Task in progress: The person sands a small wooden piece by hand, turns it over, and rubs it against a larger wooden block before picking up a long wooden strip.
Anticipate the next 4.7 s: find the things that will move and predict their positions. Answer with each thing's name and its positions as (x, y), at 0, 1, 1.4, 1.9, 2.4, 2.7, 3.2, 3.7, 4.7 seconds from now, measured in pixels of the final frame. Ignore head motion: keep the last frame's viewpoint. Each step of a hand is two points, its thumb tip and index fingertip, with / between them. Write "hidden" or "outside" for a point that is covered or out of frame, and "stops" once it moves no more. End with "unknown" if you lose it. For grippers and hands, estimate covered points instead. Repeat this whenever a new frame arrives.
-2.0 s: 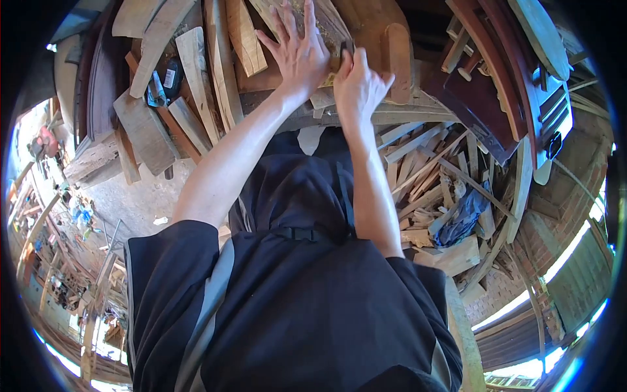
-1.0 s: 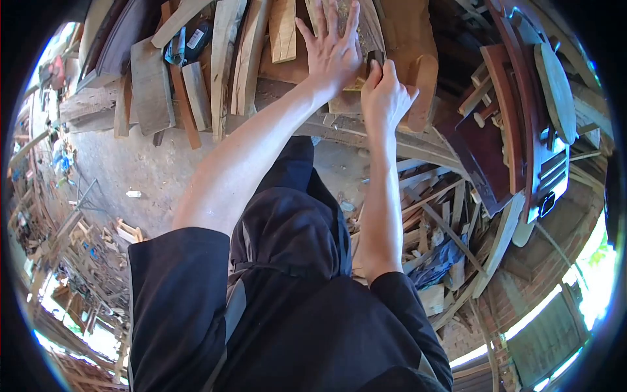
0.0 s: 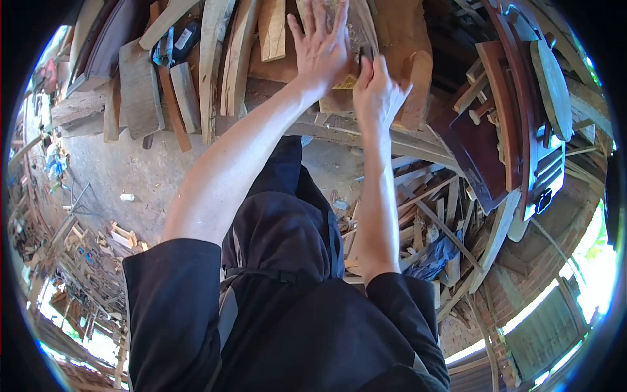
small yellow carved wooden piece: (349, 76) (346, 73) (342, 67) (349, 86) (382, 154) (389, 145) (361, 91) (354, 73) (355, 66)
dark sanding block: (365, 57) (346, 166) (364, 180) (362, 190) (412, 177) (403, 169) (393, 109) (387, 118) (366, 62)
left hand: (344, 32)/outside (330, 35)/(311, 9) (344, 83)/(329, 64) (350, 88)/(341, 69) (381, 164)/(372, 126) (372, 140)/(373, 119) (351, 63)/(352, 75) (351, 56)/(340, 57) (346, 43)/(336, 11)
right hand: (365, 60)/(369, 73) (344, 166)/(349, 173) (364, 181)/(366, 187) (363, 189)/(363, 192) (415, 179)/(406, 151) (416, 149)/(390, 143) (400, 96)/(382, 89) (386, 110)/(388, 113) (366, 62)/(372, 70)

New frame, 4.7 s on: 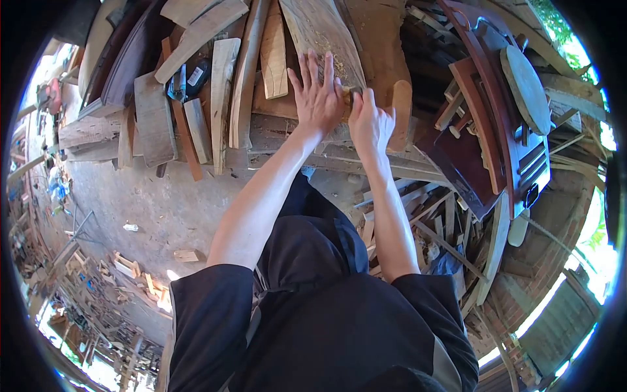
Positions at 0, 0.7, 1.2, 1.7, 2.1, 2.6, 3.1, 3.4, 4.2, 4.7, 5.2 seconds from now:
dark sanding block: (355, 96) hidden hidden hidden hidden (351, 84) (355, 72) (357, 77) (357, 83) (349, 71) (346, 70)
right hand: (355, 96)/(361, 102) (356, 104)/(357, 100) (353, 81)/(356, 80) (356, 100)/(358, 99) (356, 97)/(360, 99) (354, 83)/(359, 88) (355, 71)/(360, 74) (358, 75)/(363, 77) (354, 80)/(362, 86) (349, 68)/(355, 71) (347, 69)/(354, 71)

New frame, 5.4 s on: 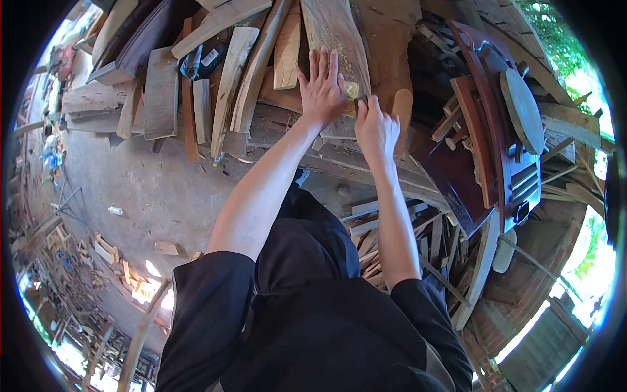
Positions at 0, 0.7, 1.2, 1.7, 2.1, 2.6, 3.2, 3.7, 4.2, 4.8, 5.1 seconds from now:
small yellow carved wooden piece: (351, 96) (347, 106) (352, 94) (350, 112) (350, 111) (359, 105) (398, 115) (345, 120) stops
dark sanding block: (362, 104) (363, 175) (364, 181) (367, 181) (364, 176) (370, 176) (381, 185) (385, 178) (366, 114) (365, 128) (357, 128)
left hand: (341, 76)/(333, 50) (349, 103)/(338, 82) (347, 90)/(339, 80) (336, 109)/(321, 103) (345, 128)/(331, 104) (352, 122)/(344, 115) (386, 145)/(377, 136) (344, 137)/(339, 139) (349, 91)/(345, 73) (339, 95)/(343, 73) (340, 96)/(343, 72)
right hand: (361, 103)/(367, 106) (368, 165)/(371, 174) (368, 172)/(371, 172) (372, 170)/(373, 177) (368, 165)/(370, 173) (374, 166)/(377, 169) (385, 178)/(384, 165) (387, 172)/(395, 170) (364, 112)/(375, 101) (362, 125)/(375, 115) (353, 126)/(363, 116)

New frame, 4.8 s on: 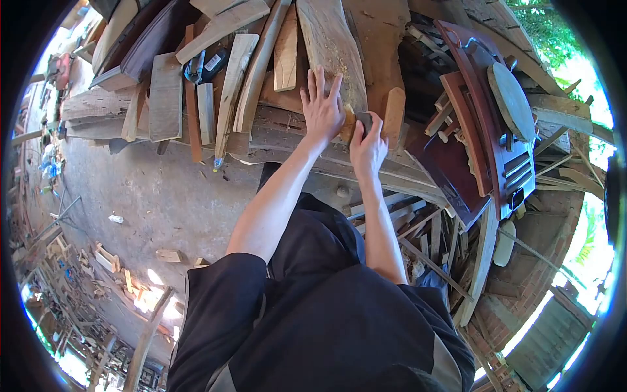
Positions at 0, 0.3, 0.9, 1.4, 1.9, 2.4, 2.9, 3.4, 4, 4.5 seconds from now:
dark sanding block: (362, 124) (354, 125) (356, 122) (361, 110) (372, 132) (358, 123) (364, 110) (357, 113) (358, 113) (360, 124)

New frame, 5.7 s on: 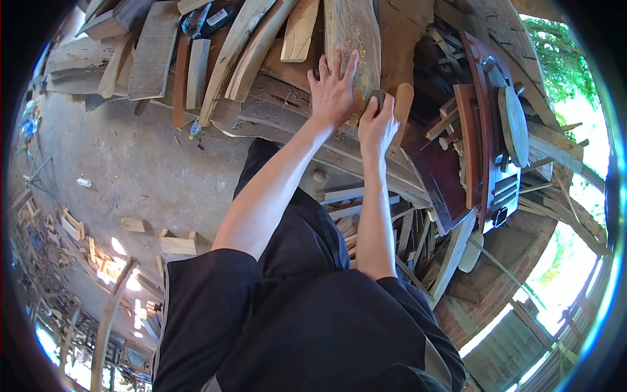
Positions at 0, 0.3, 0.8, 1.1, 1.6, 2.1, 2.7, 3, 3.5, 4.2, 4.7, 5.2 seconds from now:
small yellow carved wooden piece: (356, 107) (357, 107) (358, 110) (353, 109) (352, 109) (386, 87) (351, 77) (347, 85) (352, 95) (354, 90) (353, 94) (358, 87)
dark sanding block: (375, 101) (371, 106) (387, 125) (352, 159) (330, 174) (344, 183) (361, 166) (375, 149) (380, 110) (367, 81) (363, 99) (365, 93)
right hand: (374, 99)/(378, 97) (368, 105)/(374, 101) (388, 117)/(393, 117) (351, 153)/(362, 150) (329, 172)/(340, 165) (342, 184)/(352, 176) (359, 165)/(366, 160) (377, 143)/(384, 141) (383, 104)/(388, 106) (367, 81)/(370, 87) (362, 96)/(364, 103) (363, 89)/(365, 95)

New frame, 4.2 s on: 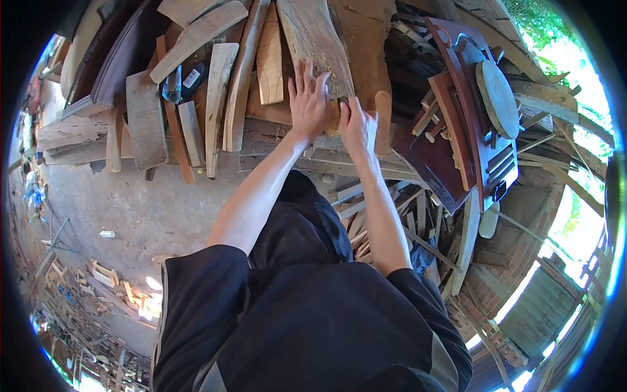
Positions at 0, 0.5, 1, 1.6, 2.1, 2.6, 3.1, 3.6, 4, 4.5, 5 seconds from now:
dark sanding block: (343, 104) (343, 122) (343, 117) (353, 109) (357, 111) (354, 111) (352, 104) (347, 115) (362, 115) (340, 101) (335, 104)
left hand: (325, 88)/(328, 74) (321, 87)/(325, 68) (323, 89)/(327, 65) (324, 93)/(327, 70) (323, 94)/(328, 68) (323, 94)/(328, 68) (325, 95)/(328, 70) (325, 93)/(328, 67) (325, 90)/(327, 70) (323, 102)/(319, 94) (323, 102)/(319, 97)
right hand: (342, 104)/(347, 109) (341, 120)/(345, 125) (341, 113)/(344, 118) (351, 107)/(353, 112) (355, 108)/(358, 113) (354, 110)/(357, 113) (351, 104)/(353, 109) (345, 113)/(349, 118) (363, 108)/(367, 113) (339, 102)/(344, 109) (334, 102)/(338, 109)

